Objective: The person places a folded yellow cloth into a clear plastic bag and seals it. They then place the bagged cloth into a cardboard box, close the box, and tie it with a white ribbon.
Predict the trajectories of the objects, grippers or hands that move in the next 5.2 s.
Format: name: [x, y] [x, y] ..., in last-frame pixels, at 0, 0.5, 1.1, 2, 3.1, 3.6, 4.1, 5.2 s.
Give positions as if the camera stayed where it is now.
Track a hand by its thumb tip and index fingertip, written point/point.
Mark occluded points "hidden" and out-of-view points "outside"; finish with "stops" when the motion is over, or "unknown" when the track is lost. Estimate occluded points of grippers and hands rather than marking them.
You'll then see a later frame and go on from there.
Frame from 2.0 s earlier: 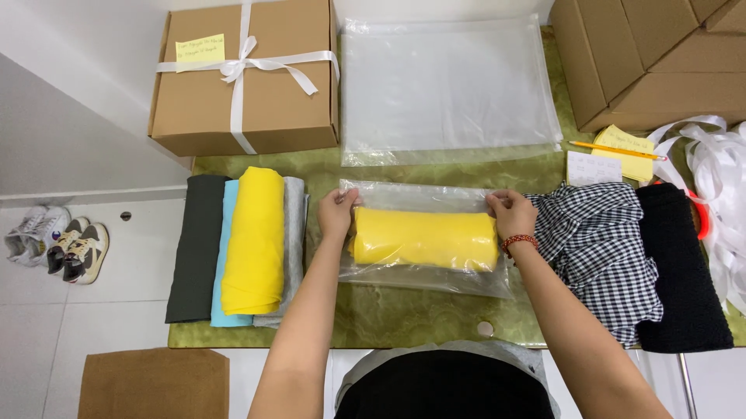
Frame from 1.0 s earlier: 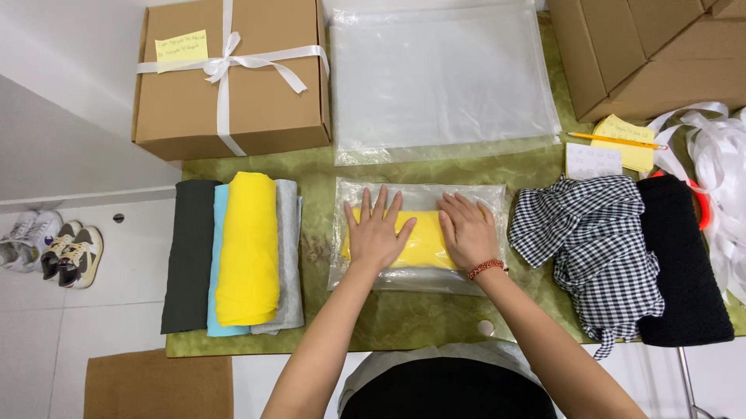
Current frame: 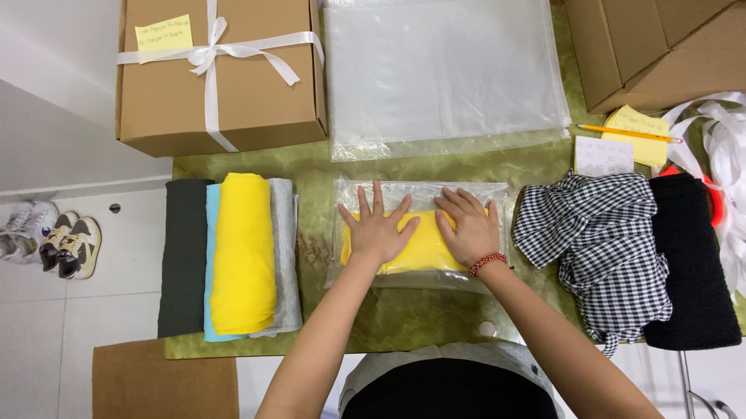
yellow cloth in clear plastic bag: [421, 237] [423, 240] [422, 248] [417, 249] hidden hidden hidden [435, 249]
left hand: [417, 217]/[409, 200] [411, 213]/[397, 194] [428, 261]/[417, 224] [423, 274]/[417, 230] unknown
right hand: [437, 212]/[435, 201] [449, 204]/[448, 193] [437, 240]/[440, 211] [429, 263]/[456, 216] unknown

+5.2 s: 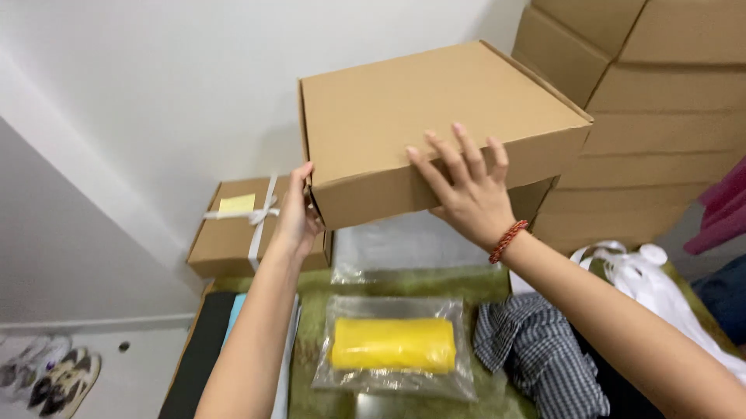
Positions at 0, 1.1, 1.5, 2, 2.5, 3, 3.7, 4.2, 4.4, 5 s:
yellow cloth in clear plastic bag: [393, 346] [393, 346] [393, 346] [393, 346] [393, 346] [393, 346] [395, 349] [387, 356] [389, 363] [426, 403]
plain brown cardboard box: [437, 134] [425, 244] [428, 241] [426, 217] [420, 227] [424, 230] [424, 231] [423, 236] [425, 239] [420, 262]
left hand: [312, 164]/[320, 171] [347, 242]/[358, 257] [341, 253]/[350, 267] [346, 270]/[342, 267] [345, 276]/[335, 271] [332, 266]/[333, 266] [333, 273]/[336, 269] [331, 277]/[337, 275] [329, 277]/[338, 278] [347, 340]/[342, 347]
right hand: [438, 200]/[412, 153] [439, 297]/[421, 248] [444, 246]/[426, 234] [446, 151]/[411, 102] [476, 201]/[478, 188] [456, 340]/[480, 350] [429, 342]/[443, 348] [424, 361]/[431, 356] [430, 368]/[433, 357] [474, 406]/[478, 394]

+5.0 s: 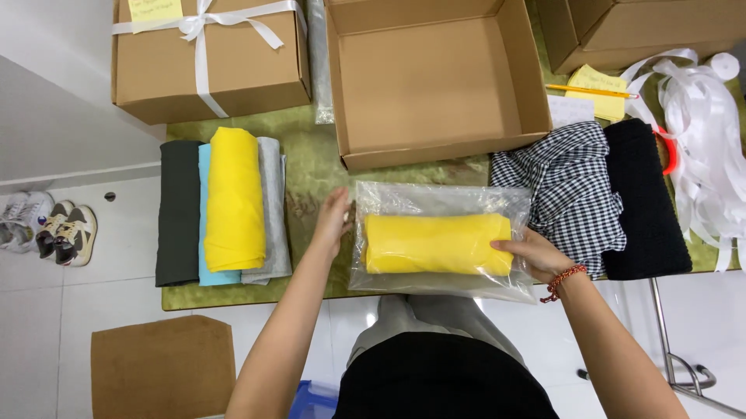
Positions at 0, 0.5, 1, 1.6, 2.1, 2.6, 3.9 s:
yellow cloth in clear plastic bag: [438, 242] [438, 245] [441, 246] [448, 178] [442, 79] [433, 70] [439, 76]
plain brown cardboard box: [434, 81] [434, 81] [434, 81] [434, 81] [434, 81] [434, 81] [448, 12]
left hand: [347, 185]/[341, 190] [367, 219]/[350, 213] [378, 227]/[369, 224] [373, 179]/[357, 164] [380, 72]/[347, 76] [383, 80]/[353, 81] [334, 71]/[314, 53]
right hand: [487, 241]/[488, 228] [492, 243]/[497, 231] [489, 242]/[497, 225] [533, 159]/[538, 135] [501, 61]/[525, 31] outside outside

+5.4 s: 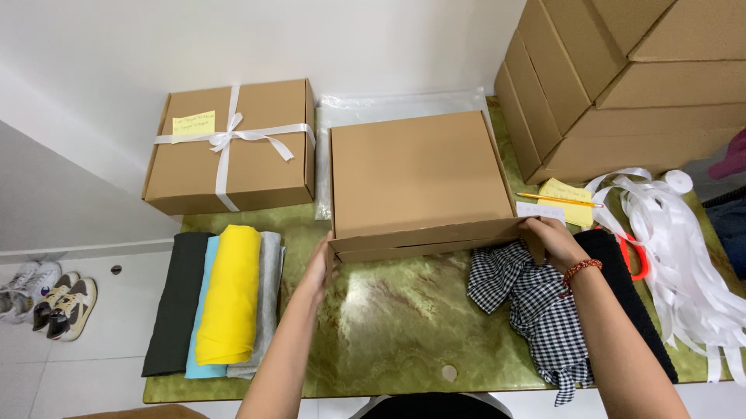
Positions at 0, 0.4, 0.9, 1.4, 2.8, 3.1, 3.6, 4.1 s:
plain brown cardboard box: [420, 184] [423, 164] [422, 135] [424, 127] [427, 125] [427, 124] [420, 132] [415, 158]
left hand: [330, 228]/[331, 234] [284, 192]/[311, 191] [290, 122]/[298, 113] [296, 123]/[299, 109] [297, 120]/[300, 107] [307, 129]/[303, 114] [323, 166]/[301, 155] [309, 203]/[318, 219]
right hand: [520, 220]/[518, 227] [540, 174]/[533, 170] [554, 105]/[540, 93] [582, 92]/[537, 81] [574, 85]/[541, 74] [554, 99]/[541, 82] [500, 145]/[539, 96] [511, 170]/[517, 169]

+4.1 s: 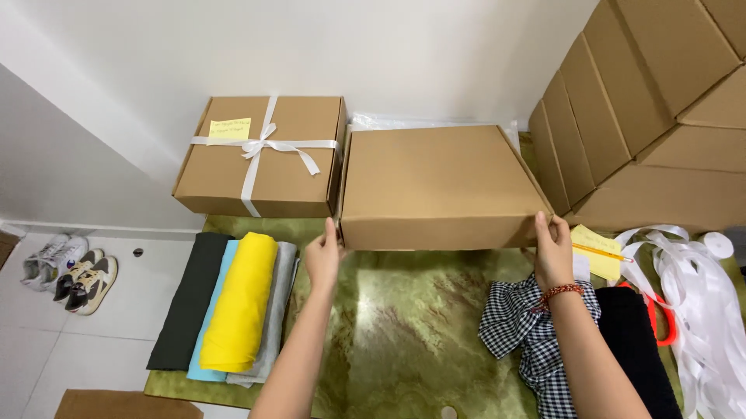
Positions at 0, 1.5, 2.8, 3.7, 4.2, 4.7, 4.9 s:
plain brown cardboard box: [441, 186] [422, 262] [416, 267] stops
white ribbon strip: [634, 234] [634, 234] [634, 234] [650, 248] [678, 258] outside outside
left hand: [331, 220]/[337, 236] [318, 299]/[319, 302] [475, 307]/[475, 282] [490, 287]/[490, 260] [493, 288]/[493, 261] [514, 290]/[512, 261] [596, 307]/[601, 278]
right hand: [539, 213]/[545, 211] [521, 309]/[518, 316] [671, 305]/[666, 291] [650, 259]/[678, 249] [730, 252]/[716, 247] outside outside

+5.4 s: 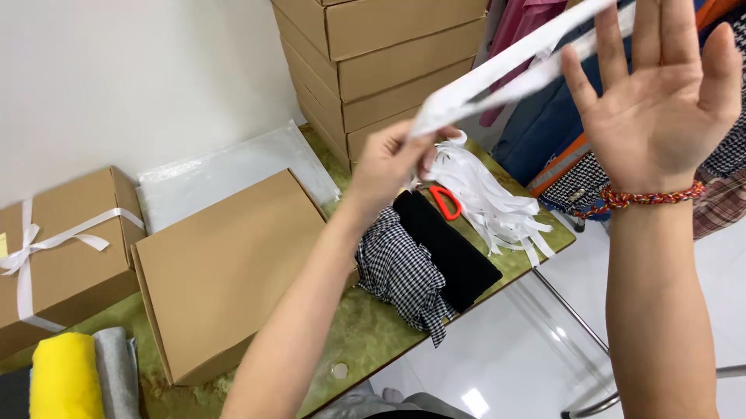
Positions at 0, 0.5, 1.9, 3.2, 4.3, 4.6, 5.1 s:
plain brown cardboard box: [237, 274] [237, 274] [237, 274] [237, 274] [248, 266] [236, 247] [247, 264]
white ribbon strip: [513, 58] [375, 139] outside [248, 270] [132, 228] [315, 210] [328, 213]
left hand: [433, 134]/[454, 135] [136, 188]/[181, 155] outside [95, 248]/[114, 246] [244, 167]/[244, 191] [234, 145]/[237, 181] [239, 181]/[242, 198]
right hand: [720, 35]/outside [577, 108]/[570, 83] outside [387, 293]/[390, 299] [364, 287]/[368, 296] [368, 285]/[366, 294] [375, 282]/[369, 293]

